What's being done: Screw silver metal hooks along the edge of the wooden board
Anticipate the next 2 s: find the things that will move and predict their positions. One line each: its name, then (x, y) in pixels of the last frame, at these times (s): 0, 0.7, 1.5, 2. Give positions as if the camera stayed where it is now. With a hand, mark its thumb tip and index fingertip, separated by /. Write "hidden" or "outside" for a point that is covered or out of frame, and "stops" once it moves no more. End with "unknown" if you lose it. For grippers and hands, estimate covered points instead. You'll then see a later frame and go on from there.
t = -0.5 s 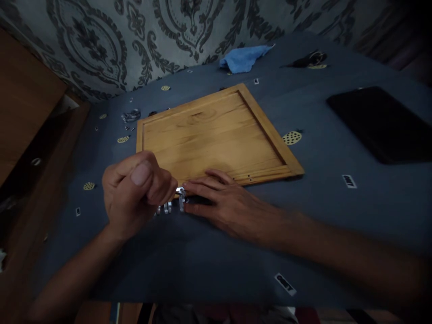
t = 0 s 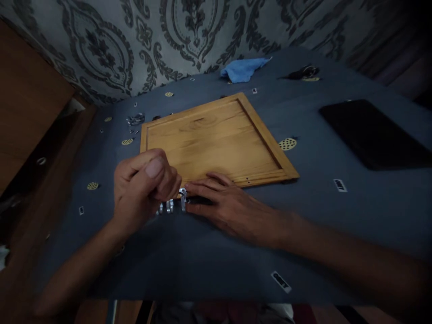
yellow-handled screwdriver: hidden hidden (94, 167) (124, 156)
left hand: (176, 152)/(149, 193) (131, 150)/(129, 190) (66, 118)/(90, 158) (100, 123)/(112, 143)
right hand: (198, 210)/(182, 208) (200, 209)/(183, 210) (206, 197)/(187, 197) (212, 182)/(192, 181)

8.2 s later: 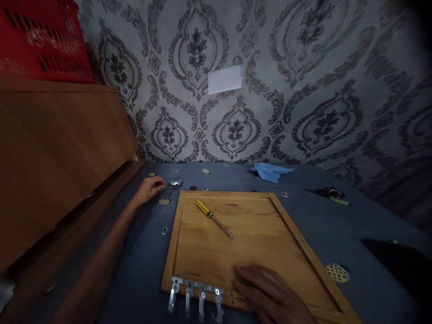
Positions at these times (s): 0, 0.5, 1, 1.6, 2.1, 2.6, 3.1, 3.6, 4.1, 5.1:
silver metal hook: (169, 192) (165, 200) (162, 195) (159, 204) (155, 225) (155, 225) (152, 214) (229, 300) (240, 309) (234, 308)
left hand: (167, 188)/(167, 183) (161, 199)/(162, 194) (163, 189)/(161, 185) (152, 200)/(152, 195) (148, 214)/(148, 209) (150, 219)/(151, 216) (150, 213)/(148, 215) (231, 302)/(227, 288) (220, 273)/(220, 262) outside/(238, 277)
right hand: (255, 295)/(231, 281) (256, 298)/(232, 284) (255, 298)/(230, 281) (254, 297)/(228, 281) (252, 295)/(227, 281) (252, 294)/(233, 278) (260, 290)/(245, 273) outside outside outside

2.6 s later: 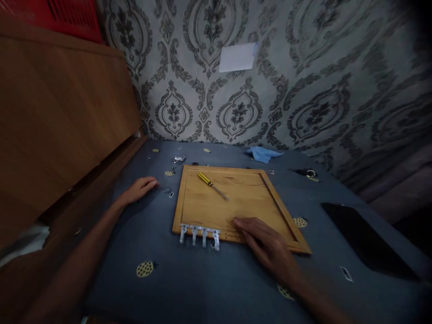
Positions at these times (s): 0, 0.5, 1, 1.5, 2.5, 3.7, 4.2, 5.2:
silver metal hook: (166, 190) (164, 180) (229, 232) (235, 240) (229, 243) (226, 242) (228, 243) (227, 247)
left hand: (159, 187)/(159, 185) (164, 178)/(160, 182) (233, 229)/(229, 225) (224, 217)/(222, 213) (227, 255)/(234, 223) (233, 255)/(237, 224) (224, 253)/(237, 225) (223, 252)/(237, 226)
right hand: (244, 231)/(232, 222) (250, 228)/(240, 220) (242, 259)/(233, 244) (239, 251)/(237, 261) (231, 253)/(230, 265) (230, 251)/(229, 266) (246, 252)/(234, 246) (240, 255)/(227, 247)

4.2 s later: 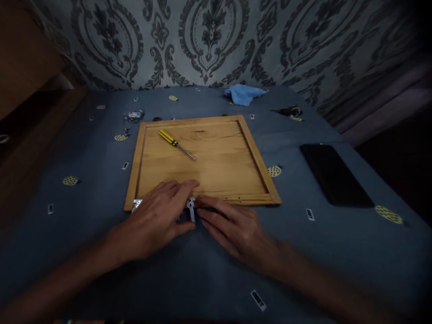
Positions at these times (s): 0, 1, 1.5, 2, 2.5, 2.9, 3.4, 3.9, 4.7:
left hand: (187, 221)/(199, 190) (186, 220)/(200, 190) (181, 232)/(189, 186) (175, 224)/(186, 189) (175, 220)/(183, 187) (175, 219)/(180, 185) (175, 222)/(181, 188) (188, 224)/(193, 189) (188, 221)/(192, 191)

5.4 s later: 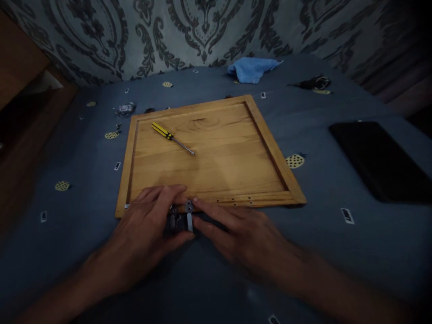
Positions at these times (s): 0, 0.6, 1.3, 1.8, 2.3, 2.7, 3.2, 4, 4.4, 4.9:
yellow-handled screwdriver: (171, 137) (171, 137) (171, 137) (171, 137) (171, 137) (170, 138) (169, 168) (167, 257) (172, 257) (176, 256)
left hand: (183, 228)/(186, 193) (180, 225)/(171, 179) (175, 244)/(174, 193) (175, 230)/(179, 197) (158, 199)/(160, 173) (155, 135)/(167, 132) unknown
right hand: (208, 223)/(193, 222) (211, 224)/(188, 218) (210, 225)/(187, 216) (211, 225)/(185, 218) stops

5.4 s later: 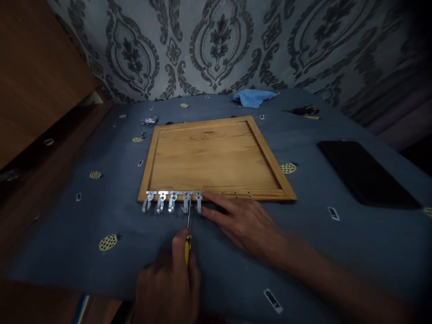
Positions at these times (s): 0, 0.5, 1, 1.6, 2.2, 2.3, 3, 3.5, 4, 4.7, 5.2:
yellow-handled screwdriver: (188, 236) (189, 232) (190, 231) (173, 154) (177, 155) stops
left hand: (183, 253)/(187, 231) (182, 253)/(189, 236) (182, 257)/(189, 239) (168, 160)/(174, 153) (163, 159)/(168, 157) (162, 166)/(170, 163) (193, 212)/(201, 177) (196, 210)/(200, 174) (197, 211)/(200, 175) (196, 211)/(197, 179) (195, 209)/(198, 180)

